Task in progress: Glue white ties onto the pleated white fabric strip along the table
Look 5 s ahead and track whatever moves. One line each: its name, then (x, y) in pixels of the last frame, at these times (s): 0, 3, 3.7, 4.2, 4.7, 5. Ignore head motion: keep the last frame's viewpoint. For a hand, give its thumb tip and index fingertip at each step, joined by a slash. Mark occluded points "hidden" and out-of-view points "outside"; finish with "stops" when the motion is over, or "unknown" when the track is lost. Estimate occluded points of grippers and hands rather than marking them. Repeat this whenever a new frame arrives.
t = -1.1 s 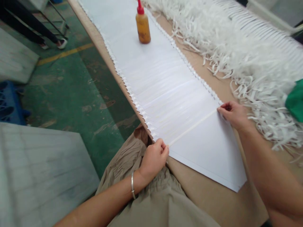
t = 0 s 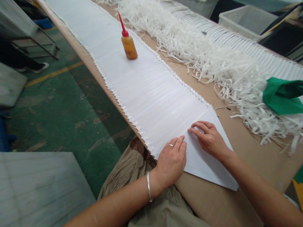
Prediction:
white fabric tie: (189, 129) (183, 132) stops
white fabric tie: hidden (184, 146) (182, 128) stops
left hand: (184, 153)/(187, 145) (154, 163)/(150, 168) (159, 152)/(158, 158) (159, 149)/(158, 156) stops
right hand: (198, 135)/(188, 131) (217, 127)/(217, 132) (204, 106)/(209, 108) (204, 107)/(207, 109) stops

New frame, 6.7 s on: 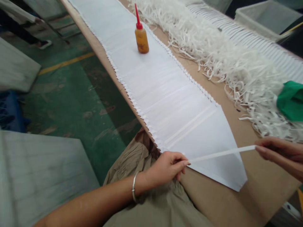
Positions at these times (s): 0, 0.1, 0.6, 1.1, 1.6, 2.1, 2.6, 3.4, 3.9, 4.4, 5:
white fabric tie: (223, 153) (211, 153) (193, 125) (186, 120) (187, 118) (185, 119) (186, 121) (184, 123) (188, 119) stops
left hand: (191, 164)/(189, 171) (177, 165)/(175, 171) (165, 141)/(162, 146) (165, 136)/(164, 141) (165, 137)/(163, 141) (165, 136)/(163, 141) (164, 137)/(162, 141) (158, 147)/(165, 144) (160, 142)/(163, 140) (180, 152)/(185, 152) (182, 154)/(184, 153)
right hand: (259, 153)/(255, 153) (250, 146)/(248, 147) (222, 110)/(224, 112) (210, 101)/(212, 104) (211, 103)/(214, 104) (209, 102)/(211, 104) (208, 103)/(211, 103) (207, 109)/(211, 111) (247, 121)/(242, 118) (248, 121)/(244, 118) (239, 114)/(238, 114)

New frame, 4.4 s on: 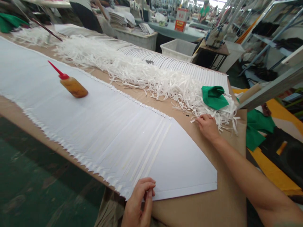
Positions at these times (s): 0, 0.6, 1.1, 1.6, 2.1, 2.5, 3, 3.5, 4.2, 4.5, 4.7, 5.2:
white fabric tie: hidden hidden (218, 132) (218, 150) (185, 177) (181, 174) (181, 170) (195, 156) (175, 150) (168, 144) (166, 136) (163, 143)
curled white fabric tie: hidden hidden hidden hidden hidden hidden hidden (199, 192) (191, 177) stops
right hand: (198, 122)/(195, 120) (190, 119)/(190, 119) (219, 129)/(221, 130) (217, 148)/(216, 152) (193, 172)/(193, 174) (185, 176)/(186, 181) (183, 170)/(187, 176) (193, 138)/(192, 140) (176, 145)/(178, 148) (167, 140)/(171, 142) (169, 128)/(172, 129) (167, 119)/(170, 121)

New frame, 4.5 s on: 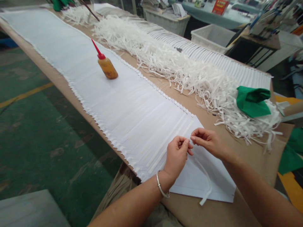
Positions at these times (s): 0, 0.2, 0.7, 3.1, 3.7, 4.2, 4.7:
white fabric tie: (191, 143) (188, 132) (181, 138) hidden hidden hidden (209, 162)
left hand: (188, 138)/(190, 144) (187, 144)/(188, 144) (174, 164)/(176, 165) unknown
right hand: (191, 138)/(193, 141) (192, 125)/(194, 127) (190, 116)/(191, 118) unknown

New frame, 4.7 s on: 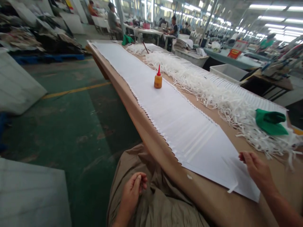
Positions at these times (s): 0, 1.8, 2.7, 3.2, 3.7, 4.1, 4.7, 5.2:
white fabric tie: (233, 161) (224, 142) (187, 134) (187, 132) (189, 131) (193, 127) (196, 125) (197, 123)
left hand: (143, 175)/(146, 177) (203, 159)/(205, 165) (175, 151)/(175, 153) (180, 155)/(181, 150) (180, 153)/(181, 148) (179, 153)/(180, 149) (178, 153)/(180, 148) (177, 151)/(181, 147)
right hand: (245, 155)/(240, 156) (245, 148)/(243, 149) (186, 143)/(189, 145) (188, 139)/(191, 141) (189, 138)/(193, 141) (202, 126)/(206, 128) (202, 125)/(204, 126) (209, 119)/(211, 121)

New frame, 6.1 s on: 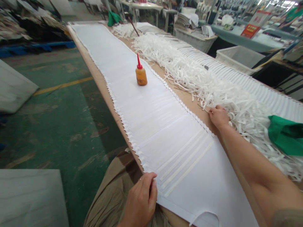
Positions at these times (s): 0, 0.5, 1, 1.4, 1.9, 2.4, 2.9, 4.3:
white fabric tie: (208, 111) (211, 166) (203, 204) (205, 185) (188, 175) (168, 159) (168, 158) (180, 145)
left hand: (152, 182)/(157, 178) (199, 190)/(206, 179) (179, 186)/(182, 188) (187, 193)/(186, 189) (161, 182)/(162, 187) (150, 183)/(154, 179) (154, 177)/(158, 167) (149, 176)/(156, 166)
right hand: (211, 112)/(210, 112) (216, 182)/(221, 189) (194, 186)/(198, 182) (193, 187)/(195, 192) (168, 173)/(174, 177) (164, 160)/(168, 163) (165, 159)/(169, 160) (203, 125)/(205, 126)

